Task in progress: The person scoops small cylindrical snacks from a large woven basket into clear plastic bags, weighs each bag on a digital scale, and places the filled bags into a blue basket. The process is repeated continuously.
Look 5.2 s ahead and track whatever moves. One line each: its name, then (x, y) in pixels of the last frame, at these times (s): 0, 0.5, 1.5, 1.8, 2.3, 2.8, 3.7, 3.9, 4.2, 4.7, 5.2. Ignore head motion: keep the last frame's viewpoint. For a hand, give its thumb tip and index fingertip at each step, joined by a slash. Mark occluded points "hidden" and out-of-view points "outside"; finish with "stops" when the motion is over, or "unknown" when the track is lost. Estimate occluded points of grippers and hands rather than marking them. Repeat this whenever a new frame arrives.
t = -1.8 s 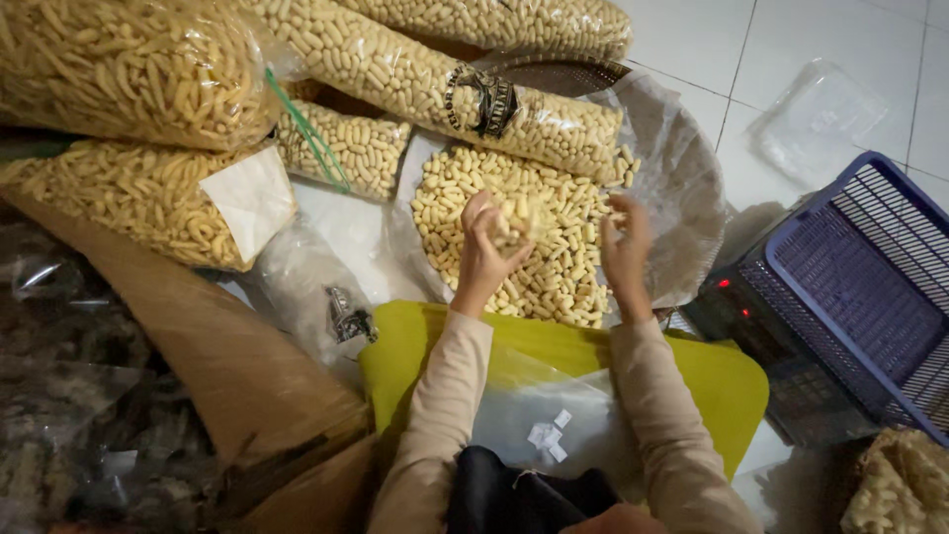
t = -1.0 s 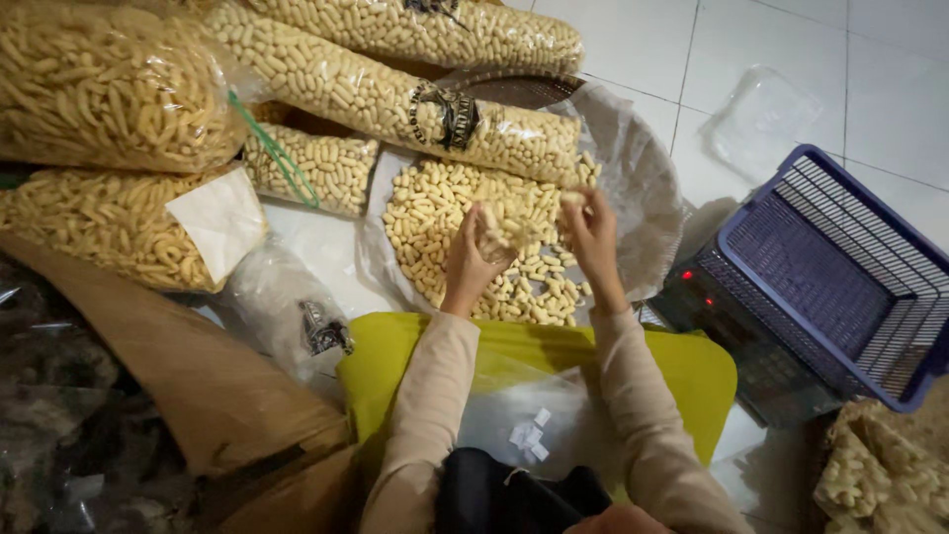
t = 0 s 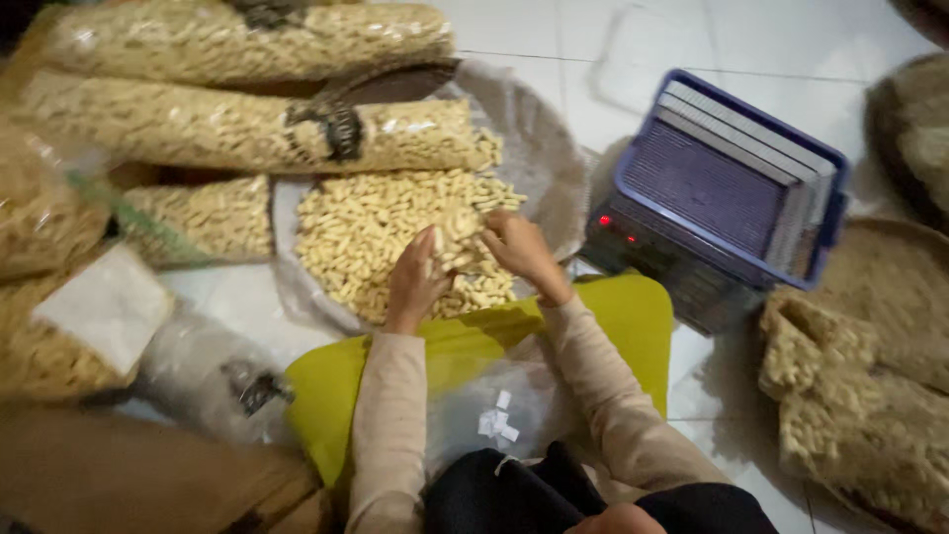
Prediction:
small clear plastic snack bag: (461, 242) (720, 189) (704, 197) (704, 197) (702, 176) (696, 178) (716, 194) (716, 194) (716, 194) (710, 191) (705, 185)
left hand: (458, 270)/(433, 227) (453, 277)/(419, 245) (459, 310)/(449, 306) (462, 312)/(455, 302) (462, 308)/(453, 298) (462, 308)/(452, 296) (462, 311)/(454, 297) (458, 306)/(446, 296) (457, 309)/(445, 308) stops
right hand: (485, 233)/(487, 233) (772, 232)/(763, 206) (467, 289)/(471, 250) (455, 306)/(454, 283) (701, 209)/(708, 189) (675, 176)/(670, 165) (586, 231)/(595, 212) (488, 285)/(482, 263) (518, 258)/(515, 246) (660, 221)/(688, 210) (717, 184)/(719, 201)

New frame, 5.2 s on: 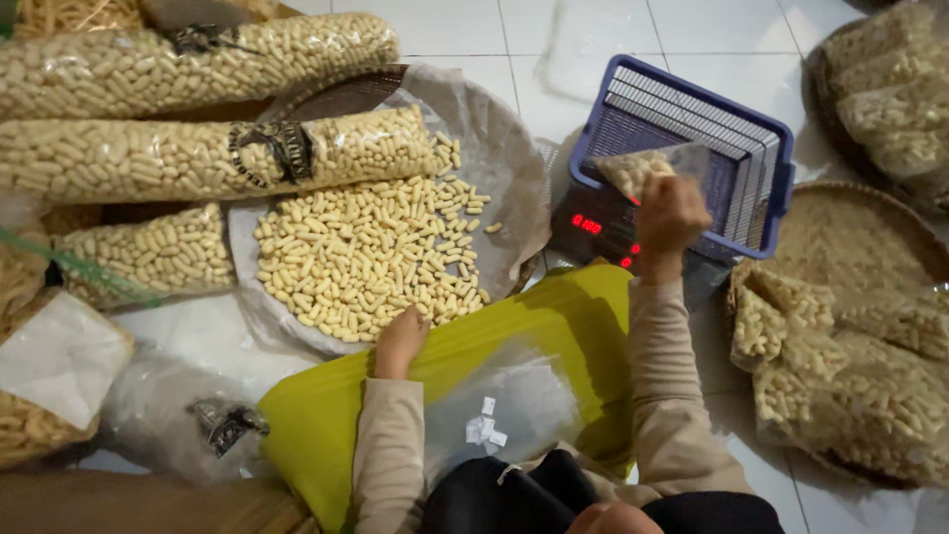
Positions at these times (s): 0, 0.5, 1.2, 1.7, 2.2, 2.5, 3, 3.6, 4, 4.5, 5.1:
small clear plastic snack bag: (645, 172) (651, 187) (651, 187) (651, 187) (744, 178) outside outside hidden hidden hidden hidden
small clear plastic snack bag: hidden hidden hidden hidden hidden hidden hidden (407, 315) (426, 306) (482, 319) (481, 280)
left hand: (428, 323)/(417, 322) (430, 324)/(424, 322) (423, 323)/(415, 322) (395, 356)/(389, 348) (364, 439)/(356, 431) (338, 425)/(328, 423) (347, 413)/(340, 404) (383, 288)/(384, 277) (406, 289)/(411, 270) (405, 288)/(417, 272) (483, 314)/(477, 290)
right hand: (656, 168)/(661, 185) (428, 308)/(424, 291) (470, 289)/(457, 267) (666, 244)/(695, 248) (841, 220)/(808, 213) outside (908, 362)/(908, 361) (424, 298)/(423, 288) (424, 270)/(426, 267) (418, 301)/(422, 292) (485, 247)/(477, 229)

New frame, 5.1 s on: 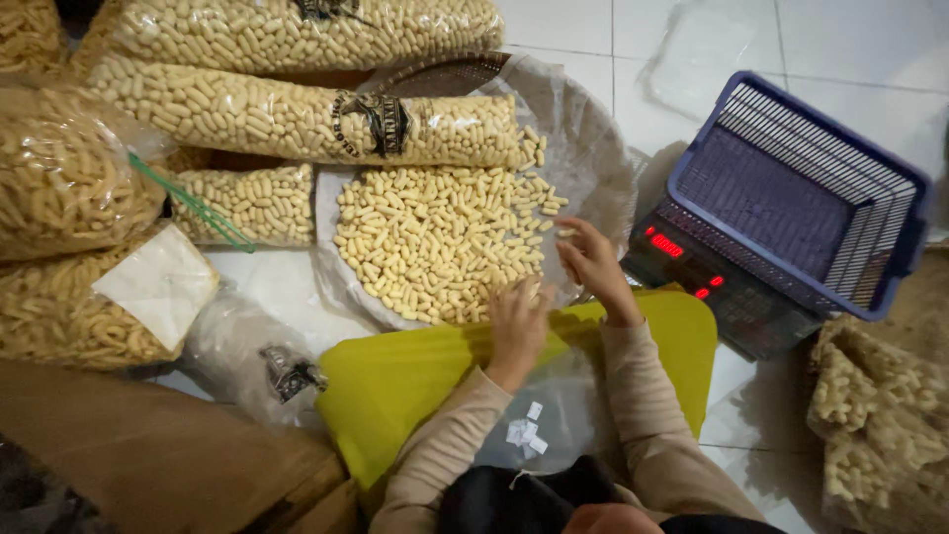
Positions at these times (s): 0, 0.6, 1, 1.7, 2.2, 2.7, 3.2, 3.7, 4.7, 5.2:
small clear plastic snack bag: (549, 274) (528, 268) (518, 271) (500, 288) (498, 254) (434, 196) (294, 219) (298, 213) (471, 241) (473, 248)
left hand: (546, 309)/(544, 284) (504, 287)/(512, 275) (501, 283)/(508, 263) (502, 292)/(508, 277) (483, 280)/(490, 256) (479, 258)/(490, 252) (272, 225)/(275, 207) (271, 217)/(274, 201) (467, 222)/(472, 223) (460, 220)/(472, 210)
right hand: (558, 242)/(552, 223) (528, 260)/(539, 260) (525, 251)/(536, 248) (500, 285)/(515, 285) (518, 285)/(526, 292) (463, 273)/(448, 252) (393, 224)/(380, 190) (361, 229)/(340, 194) (473, 213)/(488, 188) (468, 225)/(468, 209)

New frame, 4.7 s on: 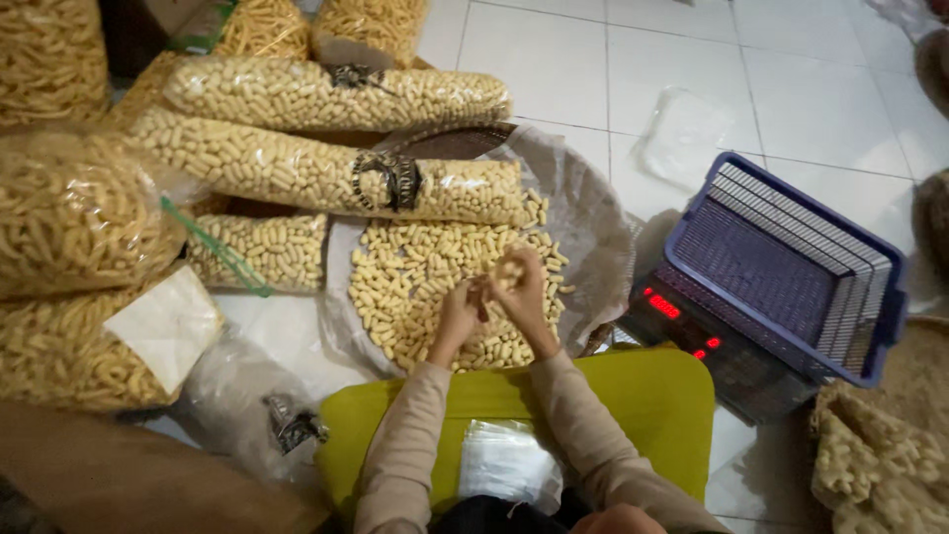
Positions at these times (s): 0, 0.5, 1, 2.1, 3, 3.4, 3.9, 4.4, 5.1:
small clear plastic snack bag: (483, 301) (485, 309) (485, 292) (474, 309) (471, 296) (475, 295) (477, 305) (477, 302) (398, 291)
left hand: (481, 284)/(485, 284) (474, 280)/(486, 272) (467, 278)/(468, 268) (464, 295)/(468, 285) (455, 289)/(457, 275) (457, 286)/(458, 273) (469, 299)/(460, 277) (465, 291)/(461, 271) (373, 288)/(377, 279)
right hand: (490, 276)/(505, 254) (483, 287)/(485, 272) (500, 278)/(502, 256) (475, 299)/(477, 283) (477, 352)/(483, 338) (485, 325)/(490, 315) (494, 295)/(502, 279) (513, 278)/(522, 255) (526, 198)/(538, 182)

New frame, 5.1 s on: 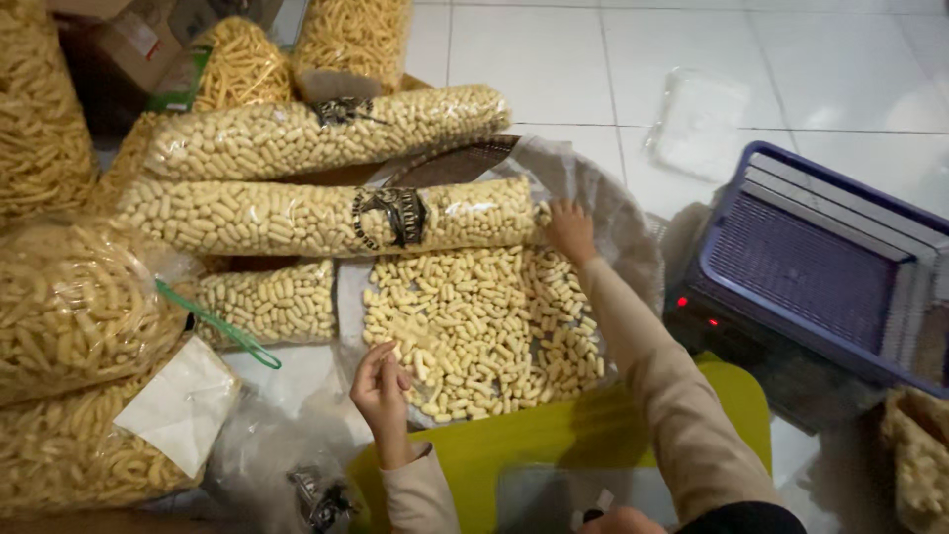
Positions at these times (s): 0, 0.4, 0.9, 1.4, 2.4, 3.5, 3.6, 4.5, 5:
small clear plastic snack bag: (417, 356) (388, 352) (374, 364) (372, 363) (471, 358) (504, 351) (505, 354) (483, 346) (476, 364)
left hand: (390, 357)/(393, 345) (358, 370)/(364, 361) (348, 372)/(349, 364) (346, 376)/(352, 368) (459, 362)/(447, 329) (500, 365)/(491, 328) (502, 365)/(495, 328) (446, 358)/(446, 336) (448, 361)/(448, 337)
right hand: (541, 224)/(551, 205) (557, 252)/(557, 237) (425, 335)/(410, 312) (418, 354)/(401, 323) (510, 318)/(515, 298) (503, 351)/(510, 335) (498, 352)/(507, 337) (515, 358)/(520, 336) (530, 335)/(535, 330)

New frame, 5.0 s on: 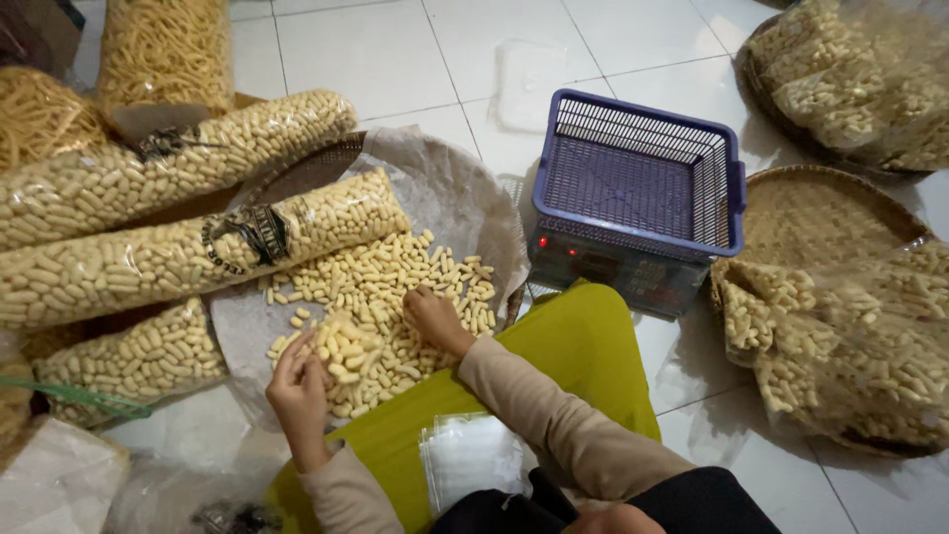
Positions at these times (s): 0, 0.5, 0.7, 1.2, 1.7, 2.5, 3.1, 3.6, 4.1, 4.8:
small clear plastic snack bag: (344, 350) (358, 346) (358, 324) (347, 341) (353, 346) (361, 360) (320, 391) (385, 345) (360, 321) (351, 326)
left hand: (313, 356)/(308, 334) (348, 340)/(331, 307) (332, 342)/(317, 314) (311, 346)/(311, 331) (315, 351)/(314, 335) (349, 346)/(345, 337) (400, 356)/(400, 355) (421, 382)/(354, 333) (382, 346)/(338, 326) (373, 349)/(314, 337)
right hand: (402, 310)/(406, 304) (359, 338)/(351, 319) (412, 268)/(408, 255) (418, 324)/(419, 310) (414, 321)/(416, 312) (349, 320)/(346, 311) (373, 379)/(328, 357) (384, 368)/(375, 360) (419, 264)/(404, 242) (413, 332)/(409, 316)

